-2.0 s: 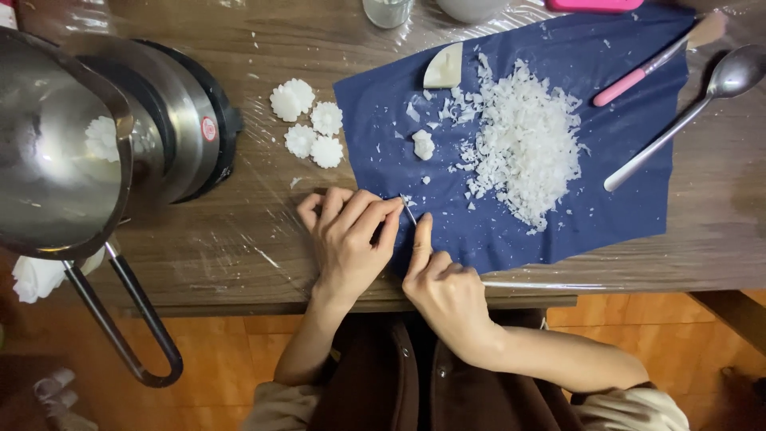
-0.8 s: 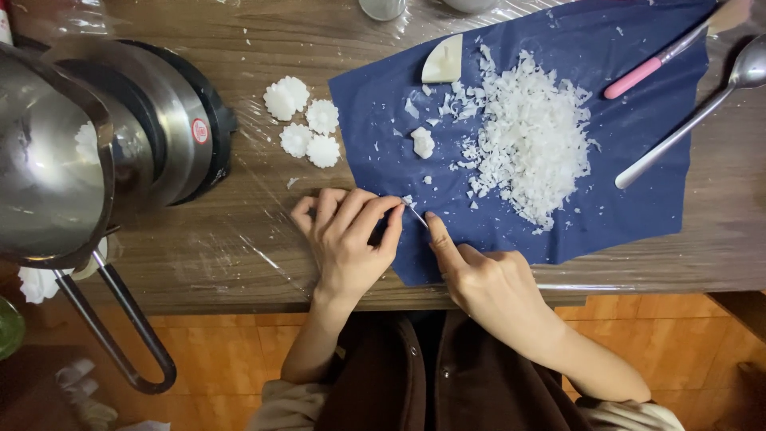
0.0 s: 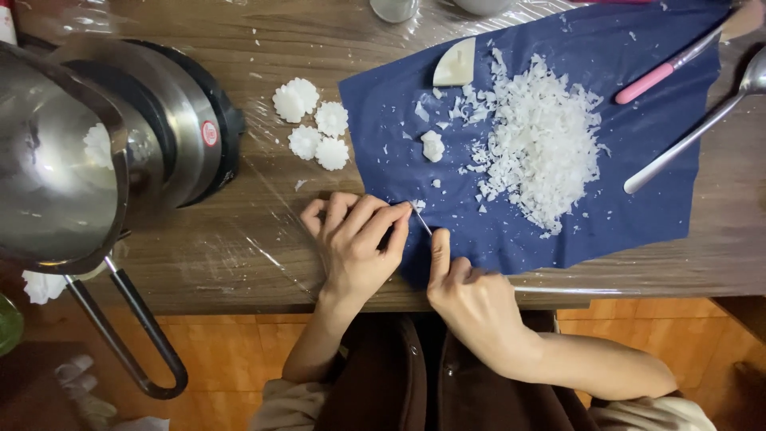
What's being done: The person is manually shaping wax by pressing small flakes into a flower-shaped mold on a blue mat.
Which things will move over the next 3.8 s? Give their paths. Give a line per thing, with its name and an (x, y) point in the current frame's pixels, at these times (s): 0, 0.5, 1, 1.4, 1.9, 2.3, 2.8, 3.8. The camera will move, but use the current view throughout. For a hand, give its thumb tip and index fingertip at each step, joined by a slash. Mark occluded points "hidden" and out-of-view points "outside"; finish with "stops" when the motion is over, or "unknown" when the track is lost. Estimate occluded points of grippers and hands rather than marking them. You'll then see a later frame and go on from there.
thin metal carving tool: (425, 225) (422, 225) (435, 228) (444, 226) (432, 230) (430, 227) (464, 208) (435, 225)
left hand: (403, 201)/(406, 210) (402, 207)/(405, 213) (414, 210)/(420, 208) (427, 218)/(408, 212) (409, 204)/(409, 213) stops
right hand: (471, 265)/(439, 228) (460, 273)/(438, 225) (490, 260)/(451, 228) (489, 266)/(458, 229) (473, 273)/(444, 228) (479, 268)/(445, 231) (508, 249)/(479, 206) (478, 264)/(449, 223)

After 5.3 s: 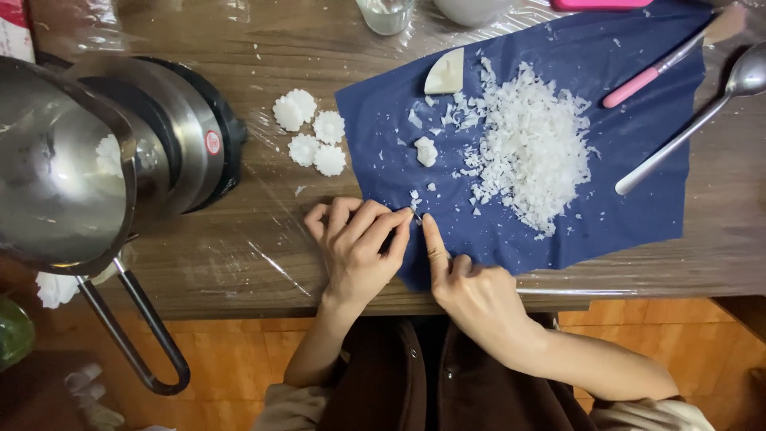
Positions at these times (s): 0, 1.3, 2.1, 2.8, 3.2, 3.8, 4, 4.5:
thin metal carving tool: (419, 219) (434, 216) (458, 247) (442, 246) (466, 244) (485, 313) (527, 315) (535, 276)
tiny white wax fragment: (413, 212) hidden (444, 227) hidden hidden hidden hidden hidden
lumpy white wax chunk: (425, 151) (425, 151) (425, 151) (418, 178) (415, 192) (413, 203) stops
left hand: (405, 205)/(405, 217) (401, 207)/(406, 200) (458, 230)/(458, 215) (428, 171)/(444, 132) (403, 190)/(410, 180) (411, 209)/(401, 198) (407, 208)/(395, 200) (414, 214)/(397, 199)
right hand: (475, 266)/(427, 223) (482, 265)/(450, 224) (493, 285)/(464, 249) (474, 270)/(456, 245) (481, 262)/(477, 240) (496, 307)/(456, 316) (509, 350)/(485, 314) (490, 251)/(480, 226)

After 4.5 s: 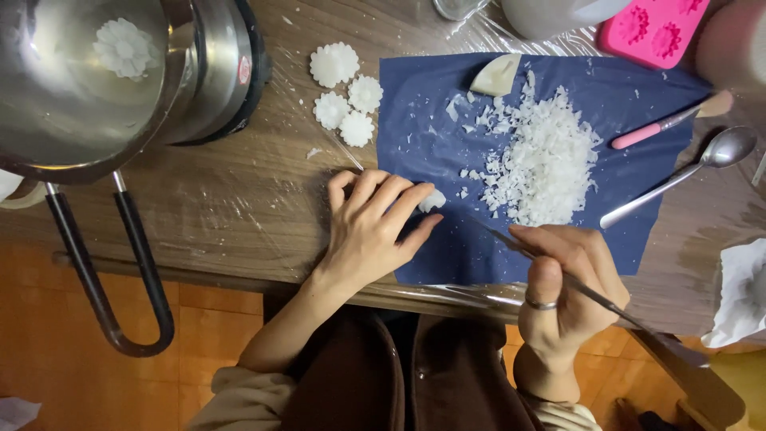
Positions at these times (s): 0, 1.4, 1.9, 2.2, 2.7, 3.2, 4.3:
thin metal carving tool: (582, 289) (542, 259) (520, 259) (519, 257) (509, 258) (467, 214) (679, 268)
lumpy white wax chunk: (431, 200) (438, 202) (441, 203) (441, 203) (442, 200) hidden (547, 123)
left hand: (441, 210)/(427, 191) (435, 203)/(437, 195) (433, 200)/(439, 193) (441, 203)/(438, 197) (442, 195)/(433, 200) (421, 200)/(419, 210) (544, 138)/(565, 112)
right hand: (548, 258)/(521, 233) (609, 283)/(533, 279) (576, 282)/(514, 278) (579, 290)/(513, 286) (553, 290)/(501, 278) (476, 226)/(451, 237) (601, 217)/(552, 199)

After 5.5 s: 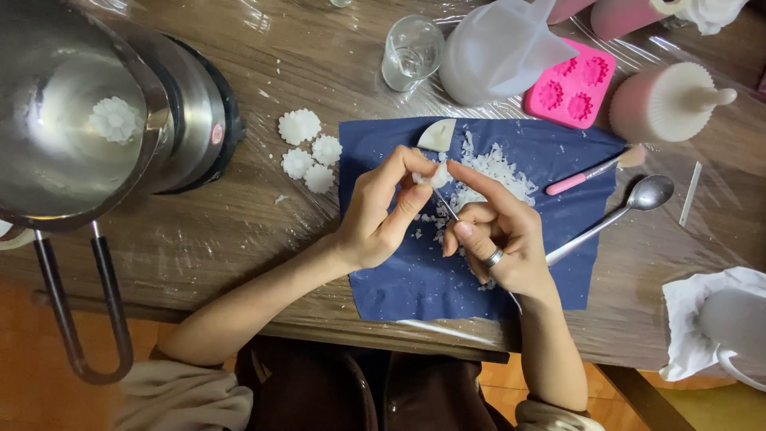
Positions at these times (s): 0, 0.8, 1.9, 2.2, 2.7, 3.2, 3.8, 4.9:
thin metal carving tool: (472, 235) (471, 235) (477, 244) (479, 253) (477, 255) (475, 255) (470, 270) (478, 212)
lumpy white wax chunk: (436, 176) (434, 185) (441, 196) (438, 195) (436, 200) (438, 199) (441, 200) (424, 195)
left hand: (425, 182)/(436, 181) (454, 213)/(443, 197) (457, 205)/(439, 195) (458, 206)/(437, 195) (453, 218)/(431, 202) (453, 215)/(433, 204) (452, 213)/(442, 199) (420, 204)/(430, 216)
right hand: (459, 227)/(450, 170) (457, 222)/(446, 177) (457, 226)/(458, 221) (451, 224)/(449, 221) (449, 226)/(444, 224) (446, 228)/(445, 224) (453, 221)/(463, 196) (478, 223)/(472, 187)

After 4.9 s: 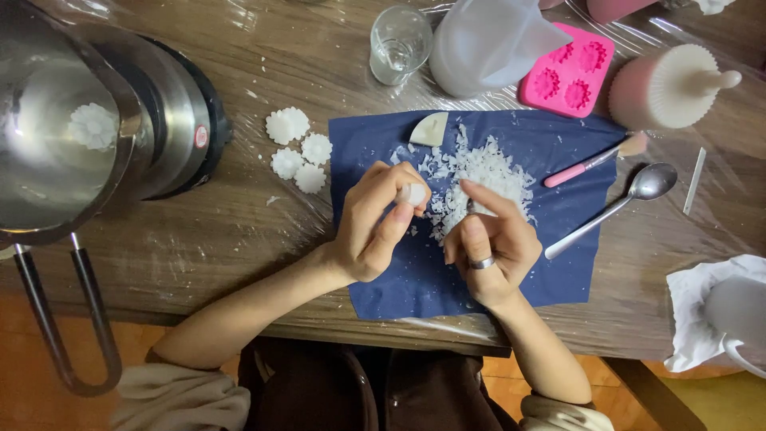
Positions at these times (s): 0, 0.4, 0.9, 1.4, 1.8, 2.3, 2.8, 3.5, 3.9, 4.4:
thin metal carving tool: (470, 210) (451, 222) (460, 237) (460, 244) (463, 244) (468, 242) (448, 220) (453, 218) stops
lumpy white wax chunk: (413, 194) (419, 199) (427, 203) (429, 204) (431, 205) (437, 207) (437, 206) (434, 207) (426, 191) (431, 199)
left hand: (409, 204)/(421, 215) (417, 207)/(422, 220) (436, 214)/(440, 198) (440, 210)/(436, 198) (445, 210)/(432, 199) (455, 211)/(436, 204) (451, 226)/(427, 209) (424, 209)/(428, 230) (418, 189)/(440, 203) (417, 198)/(432, 214)
right hand: (471, 220)/(464, 183) (454, 223)/(442, 210) (445, 225)/(430, 226) (450, 236)/(433, 225) (448, 233)/(432, 223) (453, 226)/(436, 220) (461, 233)/(447, 214) (471, 219)/(455, 209) (460, 223)/(446, 200) (462, 219)/(448, 187)

